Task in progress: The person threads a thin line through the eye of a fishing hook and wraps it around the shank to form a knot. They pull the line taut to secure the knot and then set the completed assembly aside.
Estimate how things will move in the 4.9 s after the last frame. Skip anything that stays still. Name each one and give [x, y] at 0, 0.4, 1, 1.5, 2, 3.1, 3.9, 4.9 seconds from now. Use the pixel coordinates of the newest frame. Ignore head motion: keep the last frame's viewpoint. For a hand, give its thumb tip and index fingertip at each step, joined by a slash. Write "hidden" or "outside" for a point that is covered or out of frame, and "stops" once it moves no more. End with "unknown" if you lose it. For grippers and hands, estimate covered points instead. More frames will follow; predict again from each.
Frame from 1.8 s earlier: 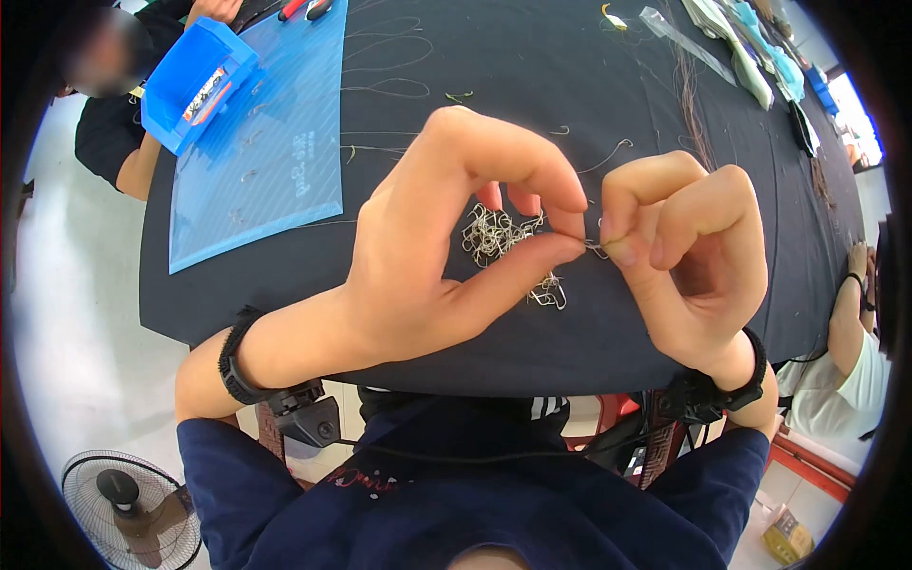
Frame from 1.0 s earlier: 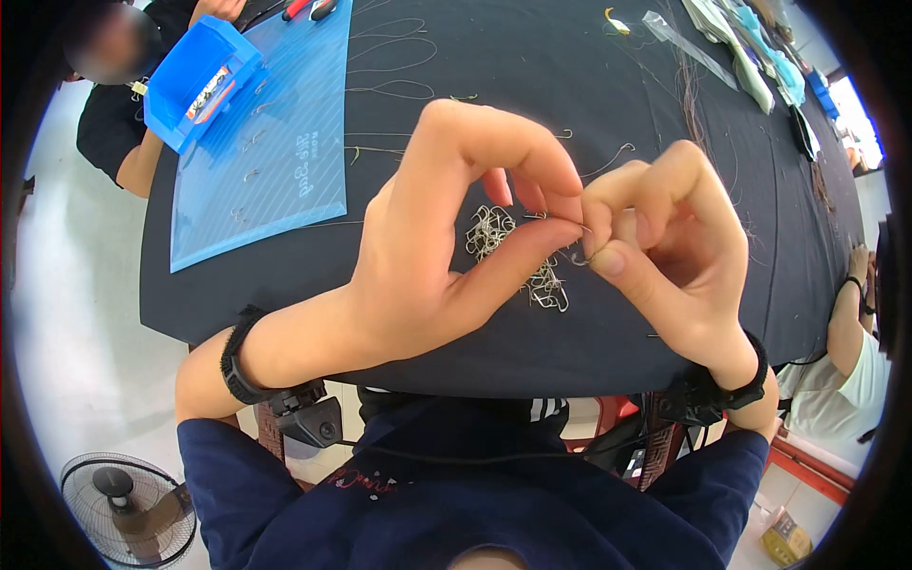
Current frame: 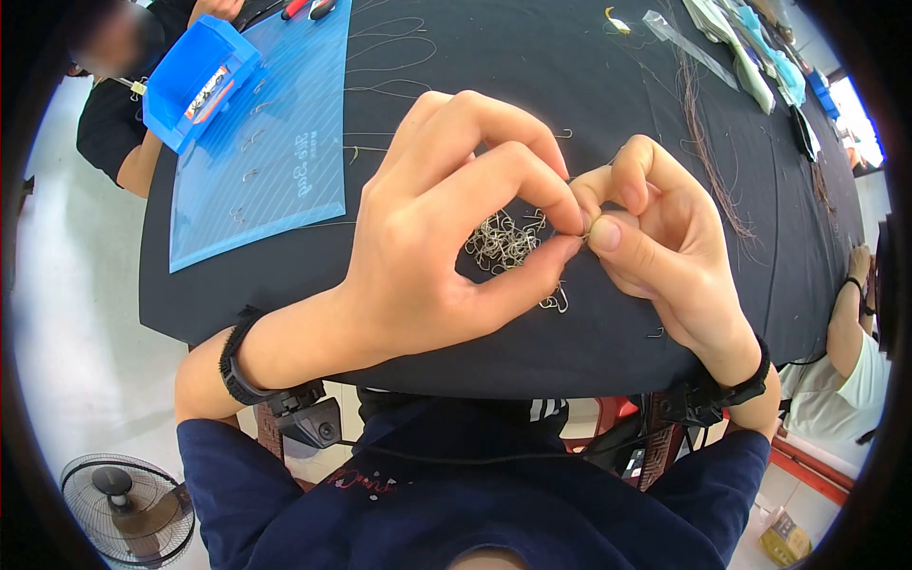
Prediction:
thin brown fishing line: [581, 238] [582, 243] [581, 245] [590, 217] [590, 249] [587, 251] [576, 225] [582, 226]
left hand: [527, 228]/[544, 212] [529, 230]/[546, 215] [528, 227]/[549, 217] [522, 226]/[548, 213] [527, 232]/[551, 217] [526, 235]/[548, 221] [527, 233]/[534, 210] [556, 213]/[547, 203]
right hand: [601, 223]/[634, 201] [601, 231]/[634, 201] [599, 232]/[639, 203] [619, 249]/[663, 254] [612, 245]/[661, 241] [602, 250]/[655, 227] [604, 245]/[655, 216] [606, 240]/[656, 215]

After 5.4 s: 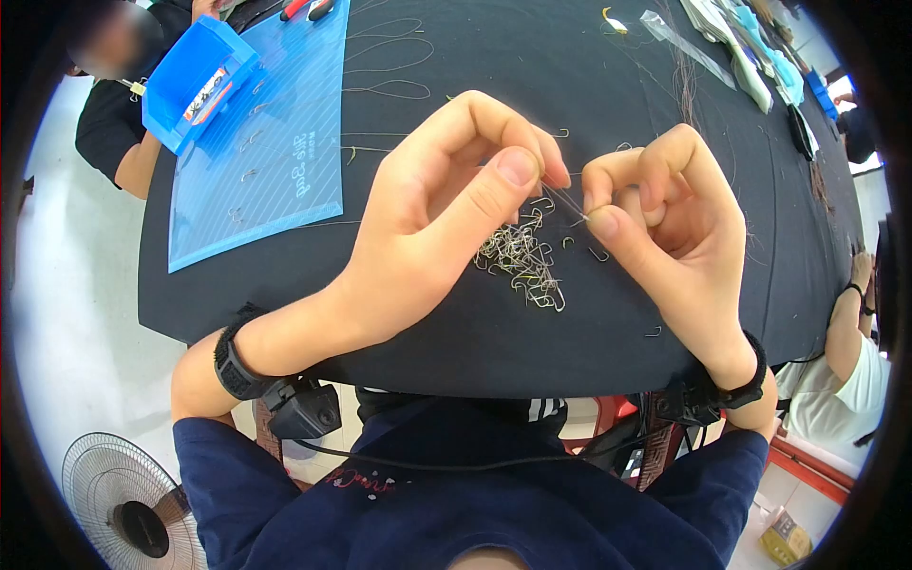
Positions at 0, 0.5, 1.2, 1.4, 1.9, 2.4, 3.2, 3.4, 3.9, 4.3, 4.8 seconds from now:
small metal fishing hook: [584, 218] [583, 217] [582, 221] [584, 220] [589, 234] [599, 231] [587, 235] [586, 235] [586, 237] [588, 237] [586, 254]
thin brown fishing line: [564, 201] [563, 212] [575, 215] [563, 213] [587, 240] [586, 213] [583, 205] [585, 206] [586, 211] [578, 271] [569, 275]
left hand: [534, 153]/[533, 173] [519, 145]/[528, 163] [555, 205]/[541, 187] [551, 200]/[544, 187] [537, 229]/[560, 215] [536, 228]/[553, 213] [534, 226]/[557, 211] [533, 226]/[556, 212] [539, 235]/[558, 216] [542, 239]/[549, 199] [539, 246]/[537, 209]
right hand: [602, 220]/[648, 199] [601, 218]/[647, 198] [608, 229]/[653, 213] [609, 225]/[656, 212] [614, 241]/[659, 236] [617, 232]/[670, 222] [608, 237]/[655, 253] [609, 238]/[654, 252] [608, 240]/[654, 250] [619, 238]/[662, 247] [607, 253]/[648, 275]

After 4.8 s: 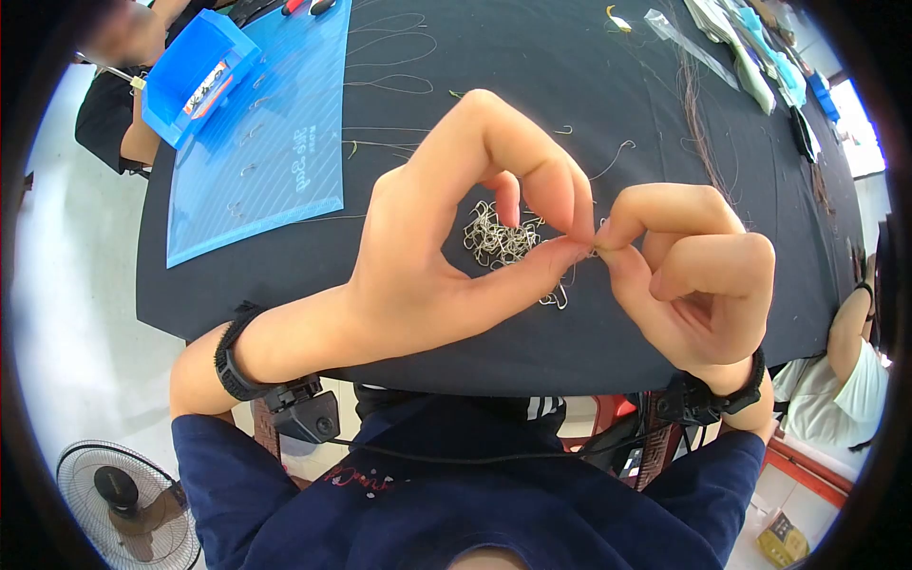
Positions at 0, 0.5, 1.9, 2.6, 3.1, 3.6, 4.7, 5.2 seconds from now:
small metal fishing hook: [593, 249] [589, 249] [591, 242] [585, 243] [588, 236] [590, 239] [592, 226] [586, 212]
thin brown fishing line: [576, 271] [584, 261] [584, 276] [574, 233] [584, 239] [589, 240] [584, 217] [584, 209]
left hand: [545, 241]/[544, 202] [548, 245]/[540, 213] [556, 244]/[559, 193] [550, 246]/[545, 200] [537, 232]/[553, 212] [546, 243]/[555, 219] [571, 230]/[557, 167] [549, 205]/[562, 189]
right hand: [613, 249]/[655, 270] [605, 248]/[649, 270] [612, 244]/[659, 260] [608, 249]/[653, 266] [613, 235]/[660, 253] [610, 235]/[655, 254] [579, 256]/[589, 214] [592, 219]/[597, 201]

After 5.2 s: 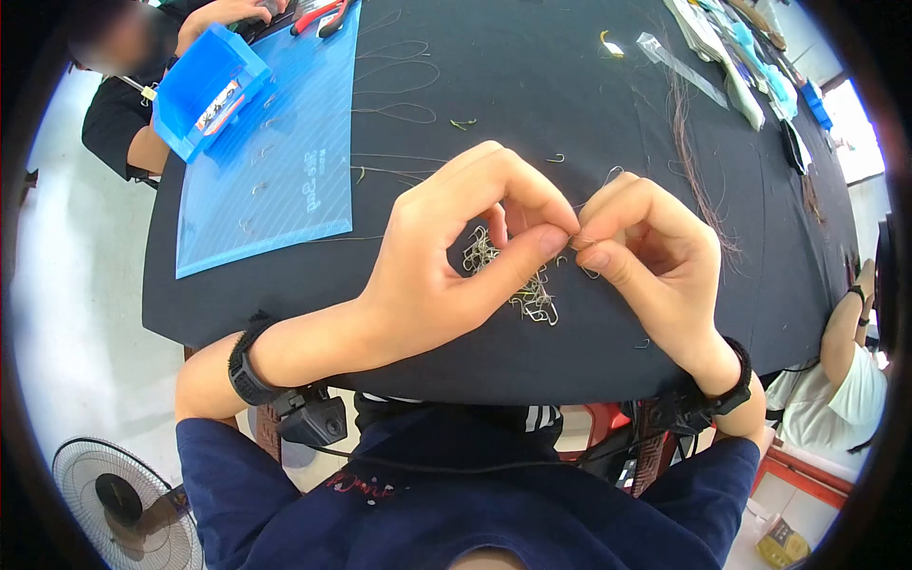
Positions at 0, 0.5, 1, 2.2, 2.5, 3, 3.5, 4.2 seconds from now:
small metal fishing hook: [573, 242] [572, 251] [566, 264] hidden hidden [549, 170] [551, 204] hidden
thin brown fishing line: [571, 239] [570, 245] [566, 260] [565, 244] [569, 235] [597, 180] [613, 186] [534, 57]
left hand: [540, 237]/[551, 223] [567, 271]/[522, 274] [550, 217]/[515, 266] [574, 246]/[605, 156] [555, 215]/[594, 158] [504, 173]/[521, 201] [534, 213]/[535, 223] [371, 42]/[397, 42]
right hand: [578, 248]/[583, 232] [584, 245]/[590, 235] [575, 266]/[576, 252] [568, 269]/[569, 245] [584, 244]/[587, 232] [659, 195]/[647, 191] [706, 166]/[694, 169] [673, 140]/[638, 127]

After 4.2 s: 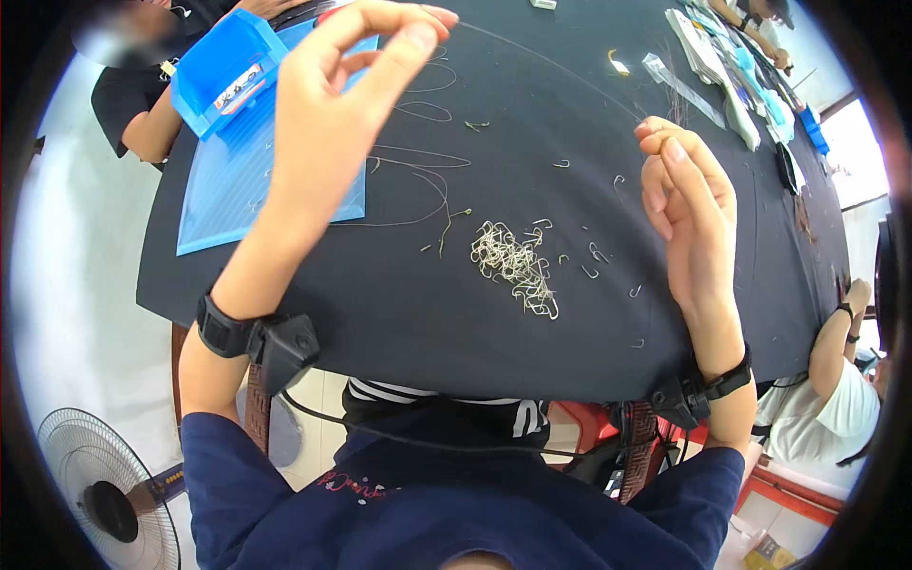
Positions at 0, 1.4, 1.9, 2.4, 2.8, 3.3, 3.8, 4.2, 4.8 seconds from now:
thin brown fishing line: [556, 64] [571, 210] [603, 138] [608, 152] [577, 159] [595, 235] [592, 224] [595, 236] [595, 231]
left hand: [418, 34]/[437, 37] [536, 276]/[547, 263] [522, 188]/[518, 187] [504, 160]/[507, 144] [509, 151]/[532, 129] [546, 259]/[569, 248] [543, 257]/[565, 243] [572, 269]/[561, 224] [566, 260]/[559, 227]
right hand: [672, 145]/[640, 134] [616, 199]/[589, 218] [688, 147]/[671, 166] [737, 148]/[731, 173] [627, 176]/[619, 202] [638, 196]/[588, 172] [611, 219]/[607, 202] [619, 229]/[611, 217] [585, 256]/[597, 225]

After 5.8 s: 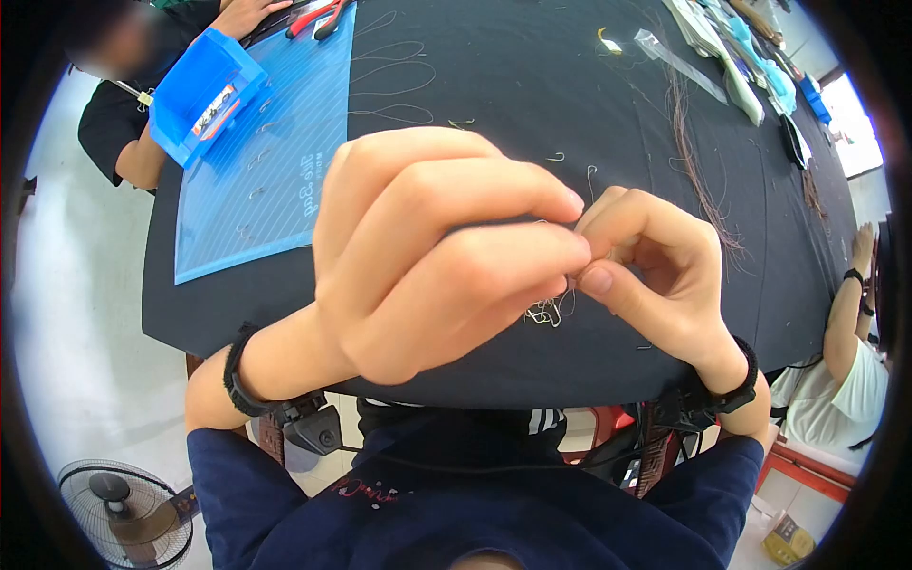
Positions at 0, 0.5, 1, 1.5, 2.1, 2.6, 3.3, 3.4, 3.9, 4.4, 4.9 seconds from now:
thin brown fishing line: [573, 288] [570, 295] [568, 280] [575, 290] [575, 292] [575, 294] [575, 295] [575, 295] [579, 301] [575, 303] [571, 306]
left hand: [557, 266]/[561, 237] [522, 250]/[543, 244] [504, 248]/[535, 233] [517, 250]/[545, 239] [532, 251]/[545, 243] [526, 250]/[551, 242] [526, 252]/[549, 245] [526, 254]/[549, 247] [533, 288]/[557, 293] [525, 277]/[539, 271] [525, 274]/[533, 287]
right hand: [579, 274]/[581, 265] [570, 279]/[571, 271] [568, 299]/[590, 247] [584, 268]/[581, 254] [594, 256]/[577, 247] [578, 274]/[578, 264] [585, 273]/[576, 264] [584, 275]/[575, 267] [582, 287]/[583, 280] [579, 288]/[580, 281] [575, 284]/[567, 280]

